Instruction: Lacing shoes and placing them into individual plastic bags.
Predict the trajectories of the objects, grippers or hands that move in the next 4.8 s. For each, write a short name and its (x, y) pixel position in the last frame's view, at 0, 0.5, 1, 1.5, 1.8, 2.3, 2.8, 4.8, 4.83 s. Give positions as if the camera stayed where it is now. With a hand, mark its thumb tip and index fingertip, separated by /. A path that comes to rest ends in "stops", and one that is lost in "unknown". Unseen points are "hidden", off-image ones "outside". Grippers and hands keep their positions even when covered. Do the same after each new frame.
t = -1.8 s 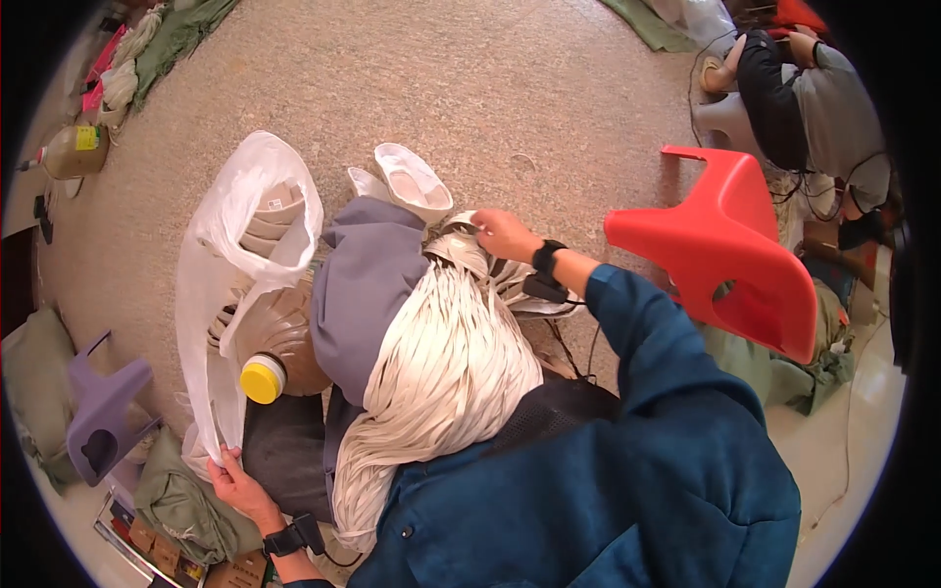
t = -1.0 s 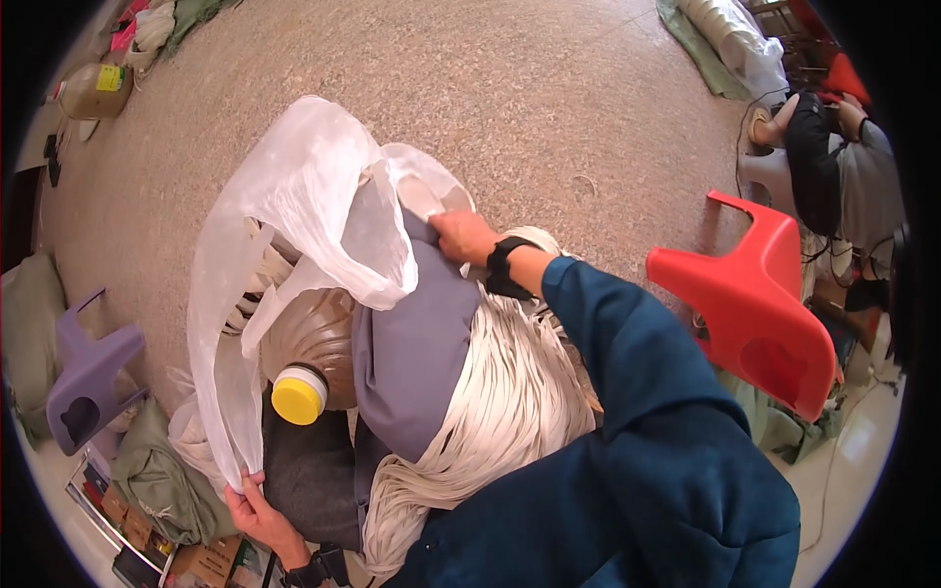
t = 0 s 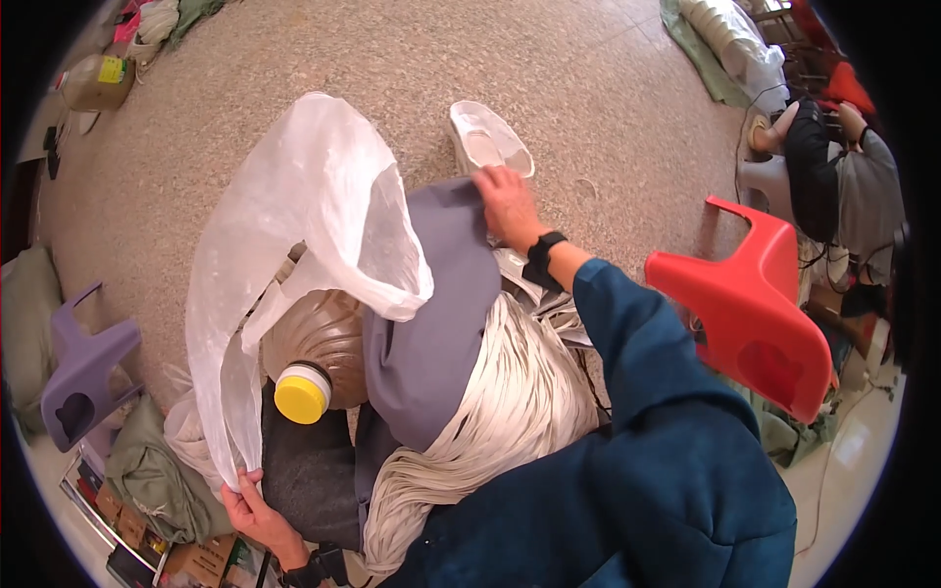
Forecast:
white plastic bag: (294, 213) (277, 230) (278, 231) (276, 233) (277, 231) (277, 230) (285, 225) (282, 236) (285, 235)
stack of beige shoe uppers: (490, 147) (490, 147) (490, 147) (490, 147) (490, 147) (490, 147) (490, 147) (511, 145) (511, 146)
single beige shoe upper: hidden (431, 245) (441, 241) (480, 265) (477, 263) (472, 247) (481, 257) (512, 111) (512, 114)
right hand: (486, 203)/(474, 183) (437, 337)/(420, 317) (452, 305)/(448, 298) (521, 289)/(521, 283) (514, 292)/(519, 286) (512, 291)/(515, 289) (513, 271)/(509, 257) (523, 169)/(516, 144) (519, 178)/(514, 148)

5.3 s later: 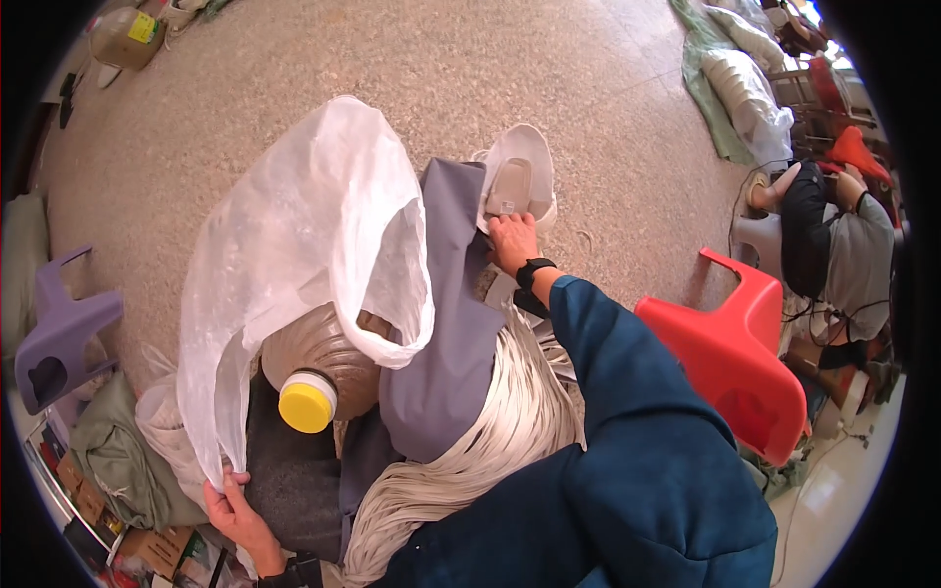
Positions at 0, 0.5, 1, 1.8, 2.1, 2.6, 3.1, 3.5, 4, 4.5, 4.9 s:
white plastic bag: (301, 228) (300, 231) (239, 284) (139, 385) (134, 352) (129, 337) (125, 379) (172, 316) (272, 224) stops
stack of beige shoe uppers: (518, 184) (517, 184) (568, 192) (165, 316) (221, 319) (213, 314) (232, 255) (218, 313) stops
left hand: (225, 474)/(230, 471) (227, 473)/(234, 469) (168, 424)/(157, 391) (147, 437)/(147, 403) (149, 442)/(133, 402) (117, 450)/(106, 406) (161, 461)/(144, 417) (154, 430)/(128, 381) (178, 422)/(178, 406) (234, 456)/(236, 457) (237, 457)/(233, 451)
right hand: (495, 255)/(494, 228) (493, 257)/(498, 233) (575, 205)/(573, 187) (150, 307)/(166, 282) (180, 322)/(192, 300) (209, 314)/(215, 285) (217, 334)/(210, 303) (214, 294)/(213, 253) (606, 341)/(603, 332) (538, 315)/(534, 305) (537, 308)/(541, 304)

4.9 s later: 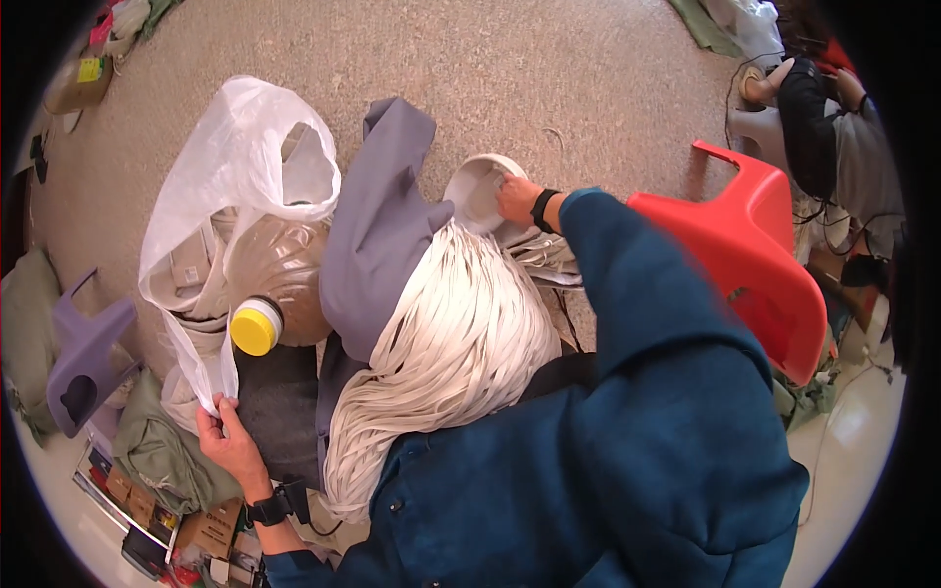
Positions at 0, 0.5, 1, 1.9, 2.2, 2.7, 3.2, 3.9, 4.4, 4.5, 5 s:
stack of beige shoe uppers with grey stripes: (488, 198) (513, 213) (516, 211) (512, 189) (522, 193) (580, 169) outside (355, 18) (447, 54) (443, 63) (463, 43)
left hand: (222, 401)/(220, 397) (222, 402)/(222, 397) (221, 402)/(223, 398) (222, 406)/(225, 403) (222, 406)/(226, 405) (221, 403)/(225, 401) (217, 394)/(222, 396) (460, 256)/(407, 195) (405, 435)/(461, 422) (370, 421)/(440, 409) (686, 574)/(692, 501)
right hand: (510, 213)/(515, 209) (533, 246)/(531, 238) (541, 241)/(539, 230) (546, 210)/(546, 207) (563, 233)/(558, 223) (604, 196)/(603, 194) (734, 32)/(734, 25) (409, 113)/(398, 41) (469, 160)/(479, 100) (465, 183)/(472, 119) (469, 201)/(463, 120)

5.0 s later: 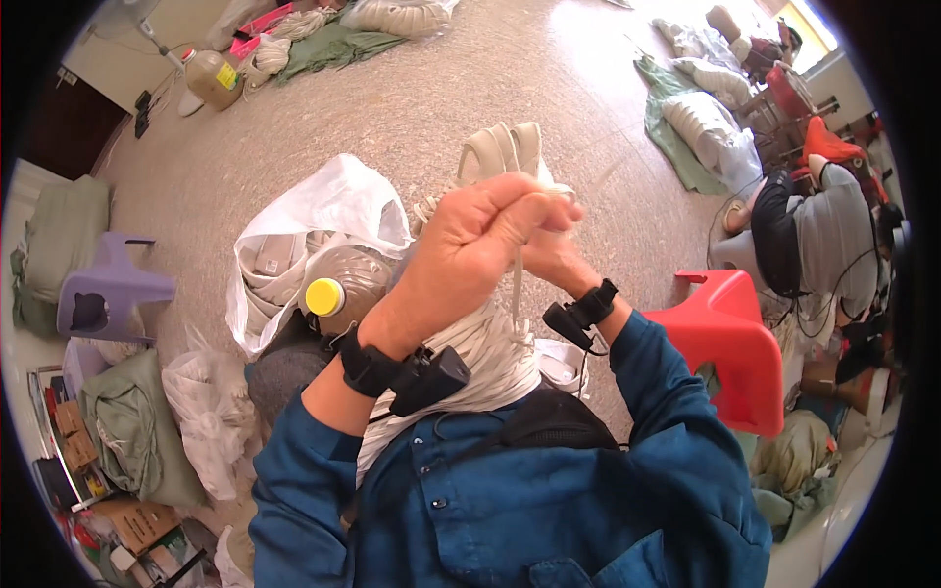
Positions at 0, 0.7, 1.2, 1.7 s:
stack of beige shoe uppers with grey stripes: (500, 162) (530, 165) (416, 263) (418, 271)
left hand: (546, 201)/(561, 226) (490, 226)/(434, 169) (353, 297)/(378, 283) (373, 302)/(367, 293)
right hand: (490, 244)/(494, 204) (557, 202)/(552, 175) (441, 336)/(433, 296) (437, 307)/(423, 278)

